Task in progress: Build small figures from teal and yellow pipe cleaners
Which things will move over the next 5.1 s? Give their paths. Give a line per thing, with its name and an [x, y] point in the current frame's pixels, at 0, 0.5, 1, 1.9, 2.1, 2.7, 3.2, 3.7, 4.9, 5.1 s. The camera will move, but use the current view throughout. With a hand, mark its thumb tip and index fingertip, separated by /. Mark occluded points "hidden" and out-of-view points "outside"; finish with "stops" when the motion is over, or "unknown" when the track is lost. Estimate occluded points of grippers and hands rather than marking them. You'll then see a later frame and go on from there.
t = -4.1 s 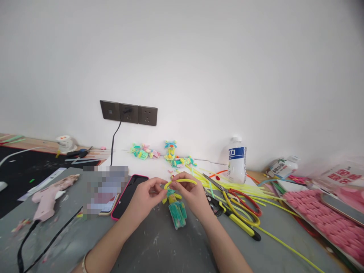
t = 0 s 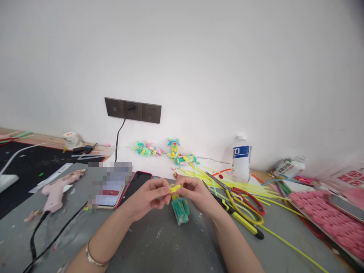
yellow pipe cleaner: [175, 189] [175, 191] [176, 187] [176, 183] [175, 185] [171, 184] [172, 182] [173, 192] [171, 176] [170, 178]
left hand: [172, 188]/[166, 197] [176, 189]/[165, 199] [175, 187]/[171, 196] [178, 195]/[170, 203] [176, 193]/[165, 200] [171, 183]/[160, 193] [173, 183]/[168, 195] [173, 191]/[172, 206] [170, 178]/[168, 179] [171, 182]/[170, 177]
right hand: [175, 189]/[176, 193] [177, 181]/[179, 178] [176, 177]/[178, 183] [172, 186]/[177, 193] [173, 183]/[178, 188] [174, 187]/[176, 192] [177, 183]/[179, 188] [174, 192]/[176, 193] [176, 178]/[180, 183] [173, 180]/[177, 185]

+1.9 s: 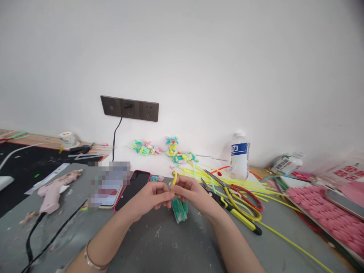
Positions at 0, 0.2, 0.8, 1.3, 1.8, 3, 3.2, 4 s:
yellow pipe cleaner: [174, 182] [173, 183] [169, 183] [170, 181] [170, 191] [169, 175] [168, 177] [168, 181]
left hand: [176, 193]/[169, 202] [174, 191]/[163, 199] [169, 182]/[158, 192] [171, 181]/[166, 194] [171, 189]/[170, 204] [168, 176]/[166, 178] [169, 180]/[168, 175] [168, 181]/[170, 180]
right hand: [170, 185]/[175, 192] [171, 182]/[176, 187] [172, 186]/[175, 191] [175, 181]/[177, 186] [171, 190]/[174, 192] [174, 177]/[179, 182] [171, 178]/[175, 184] [168, 184]/[174, 189]

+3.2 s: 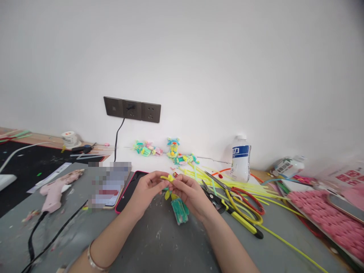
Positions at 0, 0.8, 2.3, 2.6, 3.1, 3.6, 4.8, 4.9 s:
yellow pipe cleaner: [169, 178] [169, 182] [171, 187] [173, 192] [172, 187] [172, 187] [169, 182] [169, 183]
left hand: [171, 181]/[169, 177] [170, 182]/[171, 182] [170, 188]/[170, 189] [171, 192]/[171, 196] [171, 186]/[170, 189] [170, 186]/[166, 188] [168, 182]/[166, 181] [168, 182]/[167, 180]
right hand: [173, 180]/[176, 185] [169, 185]/[175, 191] [173, 184]/[174, 187] [172, 188]/[174, 189] [171, 187]/[171, 187] [171, 187]/[172, 188] stops

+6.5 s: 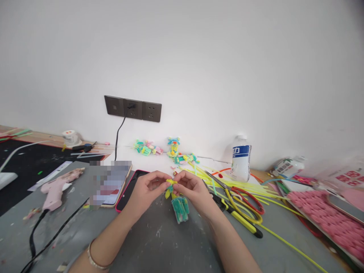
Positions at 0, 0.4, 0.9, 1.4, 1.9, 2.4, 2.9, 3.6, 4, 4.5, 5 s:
yellow pipe cleaner: [171, 182] [172, 183] [174, 189] [166, 174] [167, 175] [174, 184] [173, 185] [177, 189] stops
yellow pipe cleaner: hidden hidden hidden [192, 186] [192, 175] [193, 177] [192, 180] [193, 181] [194, 180] [193, 178] [187, 171]
left hand: [171, 182]/[171, 182] [170, 183]/[171, 184] [173, 187]/[173, 189] [165, 174]/[163, 174] [167, 174]/[166, 173] [174, 185]/[172, 183] [173, 187]/[172, 186] [174, 188]/[173, 188] [175, 185]/[174, 183] [176, 189]/[173, 187] [175, 188]/[167, 185]
right hand: [172, 184]/[175, 183] [176, 182]/[174, 181] [177, 188]/[176, 189] [189, 175]/[190, 179] [193, 183]/[198, 187] [182, 178]/[183, 180] [175, 182]/[179, 185] [176, 183]/[178, 186] [177, 183]/[179, 185] [178, 184]/[177, 186] [184, 175]/[187, 180]

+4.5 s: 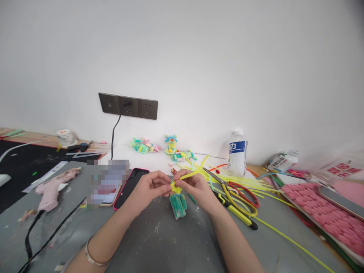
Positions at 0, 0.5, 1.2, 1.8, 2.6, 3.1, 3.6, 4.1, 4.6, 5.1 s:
yellow pipe cleaner: [175, 188] [175, 186] [174, 187] [169, 179] [170, 181] [169, 179] [167, 177] [172, 189] [177, 189] [171, 180]
yellow pipe cleaner: [190, 174] [184, 168] [173, 183] [173, 179] [174, 179] [173, 177] [170, 174] [180, 183] [181, 182] [174, 178]
left hand: [173, 185]/[170, 184] [172, 185]/[164, 182] [171, 186]/[165, 180] [166, 179]/[166, 174] [168, 183]/[170, 179] [167, 179]/[168, 180] [164, 177]/[165, 179] [172, 191]/[172, 194] [174, 190]/[173, 192] [167, 180]/[168, 182]
right hand: [175, 180]/[174, 183] [181, 171]/[184, 177] [177, 177]/[170, 178] [172, 184]/[166, 182] [172, 180]/[172, 189] [170, 178]/[171, 189] [169, 186]/[166, 192] [171, 183]/[174, 191] [174, 180]/[176, 184] [167, 182]/[175, 189]

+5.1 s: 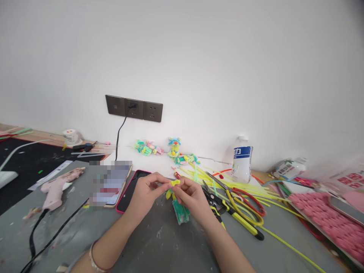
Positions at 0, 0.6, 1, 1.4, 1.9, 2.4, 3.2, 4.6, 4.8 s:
yellow pipe cleaner: [175, 184] [176, 189] [176, 191] [172, 181] [172, 182] [181, 199] [175, 186] [173, 185] [177, 191]
yellow pipe cleaner: [177, 182] [179, 189] [179, 190] [174, 181] [180, 183] [179, 192] [178, 185] [182, 183] [182, 182]
left hand: [171, 184]/[171, 185] [173, 189]/[176, 186] [174, 192]/[174, 192] [168, 181]/[168, 182] [169, 182]/[169, 183] [179, 199]/[177, 201] [172, 185]/[172, 188] [172, 185]/[169, 189] [175, 191]/[173, 196]
right hand: [172, 186]/[179, 193] [171, 190]/[177, 198] [169, 192]/[177, 200] [172, 187]/[177, 195] [188, 177]/[182, 181] [189, 177]/[179, 178] [173, 186]/[175, 181] [179, 182]/[179, 186] [180, 182]/[179, 184]

